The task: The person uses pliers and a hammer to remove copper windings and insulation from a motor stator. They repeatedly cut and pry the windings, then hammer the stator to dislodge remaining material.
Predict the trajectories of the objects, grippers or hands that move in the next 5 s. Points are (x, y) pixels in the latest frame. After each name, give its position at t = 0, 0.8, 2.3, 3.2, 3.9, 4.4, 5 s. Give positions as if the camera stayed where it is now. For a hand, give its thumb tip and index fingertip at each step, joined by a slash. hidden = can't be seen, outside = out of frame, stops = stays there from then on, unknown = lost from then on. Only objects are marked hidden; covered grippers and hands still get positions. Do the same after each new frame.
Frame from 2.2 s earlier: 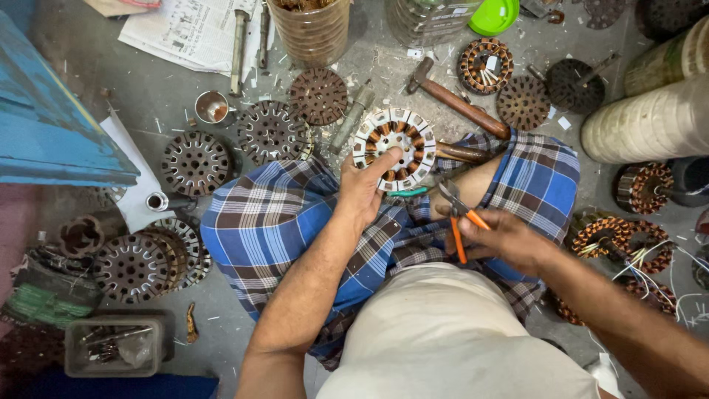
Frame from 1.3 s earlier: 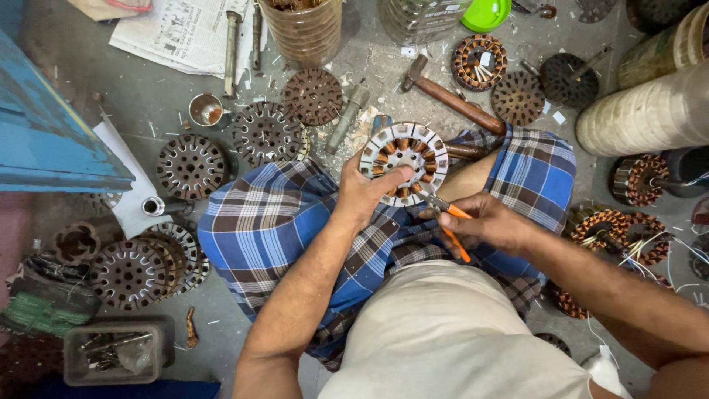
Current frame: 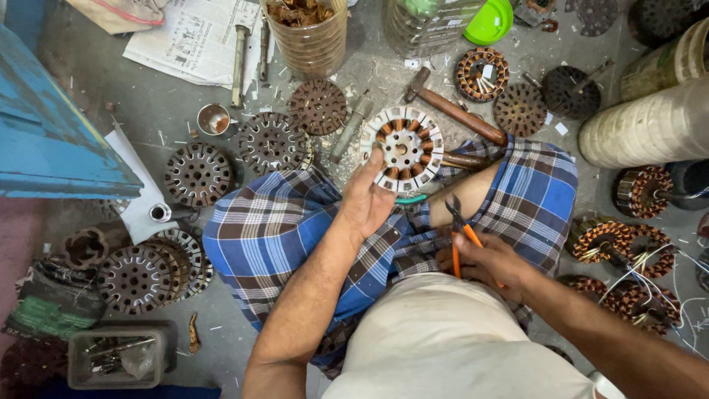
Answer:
round stator with copper windings and white insulation: (401, 149) (402, 160) (412, 173) (407, 163) (402, 160) (392, 158) (362, 139)
orange-handled cutting pliers: (460, 231) (459, 220) (455, 225) (461, 221) (457, 220) (474, 249) (472, 252)
left hand: (376, 155)/(399, 142) (400, 173)/(392, 156) (415, 190)/(413, 174) (408, 179)/(405, 162) (396, 167)/(395, 153) (382, 161)/(379, 145) (313, 138)/(341, 124)
right hand: (455, 240)/(444, 241) (463, 221)/(453, 237) (451, 228)/(444, 242) (457, 234)/(451, 237) (447, 237)/(447, 205) (472, 270)/(468, 228) (409, 156)/(407, 135)

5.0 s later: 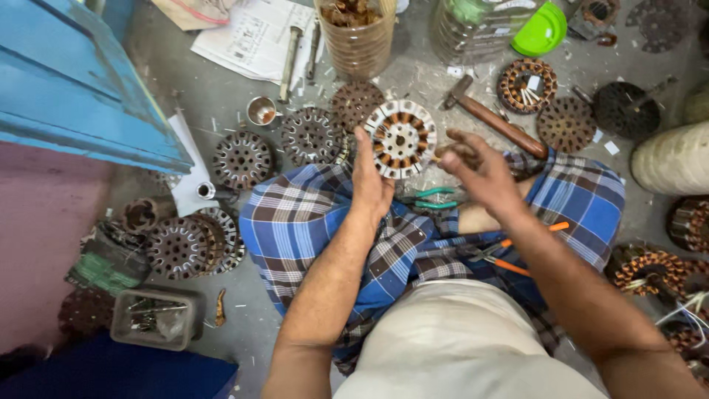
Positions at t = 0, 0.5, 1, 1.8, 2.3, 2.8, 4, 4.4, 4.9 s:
round stator with copper windings and white insulation: (400, 139) (412, 147) (429, 171) (413, 144) (405, 140) (404, 137) (411, 159) stops
teal-handled long-nose pliers: (428, 198) (428, 198) (428, 198) (428, 198) (428, 198) (428, 198) (428, 198) (439, 190) (450, 182)
left hand: (355, 134)/(381, 124) (361, 133)/(402, 125) (406, 143)/(422, 152) (391, 139)/(381, 135) (372, 136)/(383, 130) (376, 139)/(380, 133) (393, 137)/(399, 131) (390, 138)/(397, 134) (390, 142)/(395, 138)
right hand: (445, 157)/(445, 138) (447, 150)/(438, 145) (441, 127)/(439, 114) (414, 177)/(419, 164) (415, 176)/(414, 150) (419, 165)/(420, 156) (450, 149)/(445, 139) (427, 202)/(431, 197) (433, 198)/(439, 169)

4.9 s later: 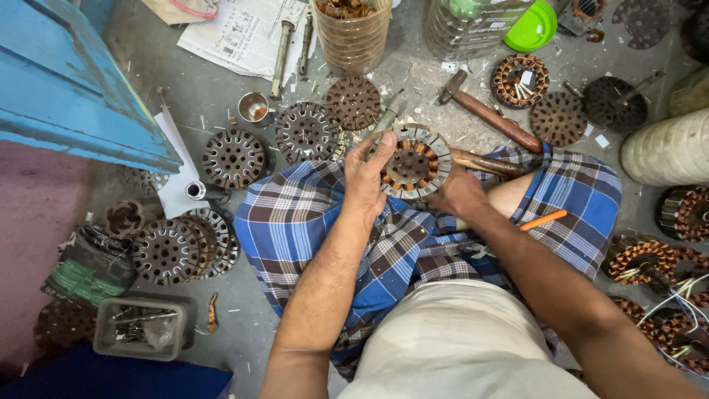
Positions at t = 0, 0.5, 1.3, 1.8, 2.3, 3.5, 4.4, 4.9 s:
round stator with copper windings and white insulation: (412, 162) (414, 164) (412, 161) (414, 165) (413, 163) (419, 184) (400, 178) (391, 175)
small copper winding bundle: hidden hidden hidden hidden hidden hidden (475, 217) (471, 246)
left hand: (389, 140)/(394, 136) (401, 147)/(401, 137) (416, 151)/(411, 140) (416, 151)/(411, 144) (420, 150)/(413, 142) (428, 162)/(417, 159) (440, 180)/(446, 158) (464, 258)/(457, 245)
right hand: (429, 197)/(435, 168) (464, 183)/(457, 165) (431, 169)/(439, 158) (428, 174)/(441, 158) (431, 170)/(439, 162) (437, 182)/(442, 190) (485, 241)/(481, 225) (483, 254)/(484, 239)

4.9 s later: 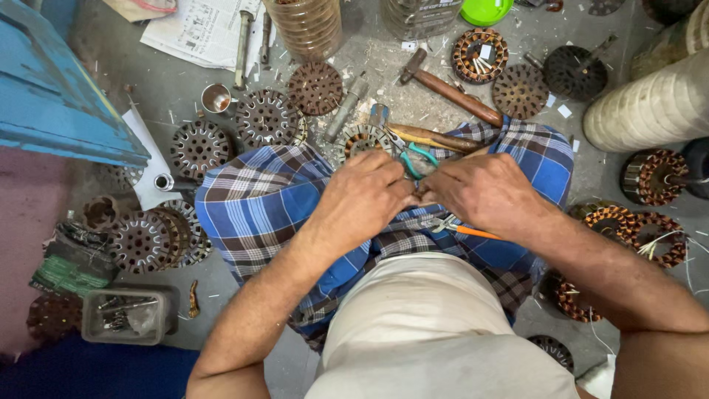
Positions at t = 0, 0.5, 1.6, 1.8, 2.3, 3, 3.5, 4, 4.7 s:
round stator with copper windings and white insulation: (364, 147) (364, 147) (364, 147) (364, 147) (364, 147) (364, 147) (364, 147) (375, 135) (367, 89)
small copper winding bundle: (420, 193) (425, 203) (438, 197) (435, 199) (410, 217) hidden hidden (220, 298) (220, 298)
left hand: (413, 203)/(406, 192) (415, 209)/(416, 202) (419, 211)/(420, 194) (419, 208)/(421, 192) (401, 223)/(400, 210) (197, 299)/(193, 298) (218, 306)/(195, 311) (273, 199)/(261, 184) (359, 100)/(359, 91)
right hand: (432, 200)/(433, 186) (429, 214)/(424, 187) (439, 205)/(445, 180) (434, 202)/(436, 185) (419, 206)/(420, 195) (381, 203)/(388, 201) (418, 140)/(429, 139) (394, 139)/(406, 123) (406, 138)/(414, 134)

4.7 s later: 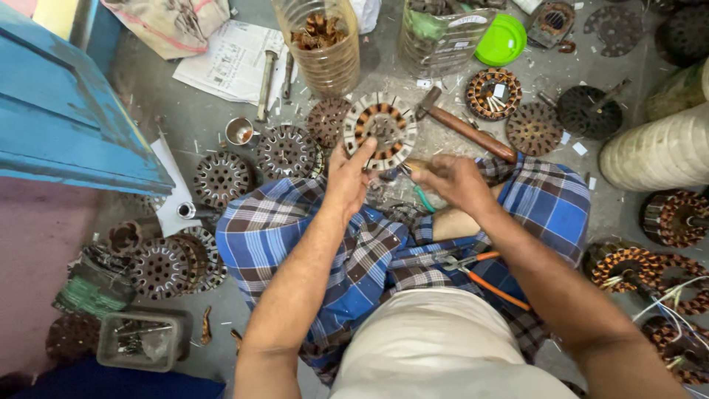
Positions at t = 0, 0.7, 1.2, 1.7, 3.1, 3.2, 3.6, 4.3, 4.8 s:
round stator with copper windings and white insulation: (380, 131) (361, 134) (366, 137) (361, 143) (364, 138) (363, 137) (357, 145) (358, 140) (363, 138)
teal-handled long-nose pliers: (421, 191) (445, 164) (417, 179) (418, 182) (419, 166) (419, 165) (436, 174) (424, 131) (420, 170)
left hand: (373, 142)/(372, 132) (352, 134)/(348, 126) (361, 139)/(355, 125) (356, 142)/(354, 132) (359, 131)/(348, 118) (361, 131)/(350, 118) (356, 138)/(343, 131) (358, 135)/(348, 125) (361, 134)/(348, 124)
right hand: (418, 177)/(426, 172) (434, 172)/(437, 181) (415, 193)/(415, 198) (400, 197)/(407, 196) (417, 181)/(428, 181) (415, 180)/(423, 189) (419, 176)/(423, 172) (419, 148)/(425, 148) (418, 184)/(427, 185)

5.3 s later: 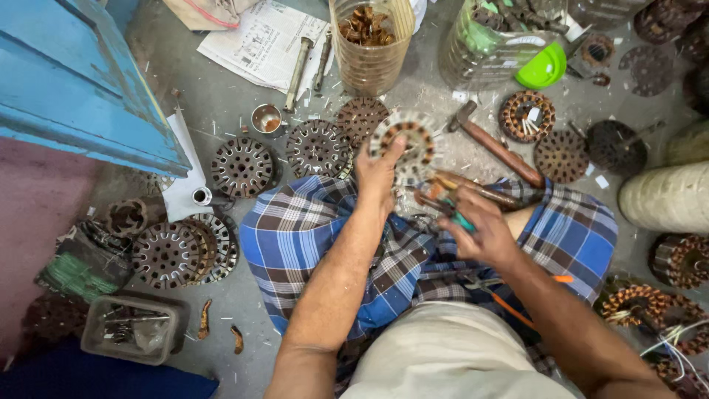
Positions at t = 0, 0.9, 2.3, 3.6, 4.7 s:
teal-handled long-nose pliers: (454, 215) (462, 174) (442, 60) (492, 188) (453, 182)
right hand: (440, 213)/(443, 206) (457, 190)/(460, 193) (441, 67)/(448, 55) (467, 188)/(469, 187) (449, 196)/(454, 200)

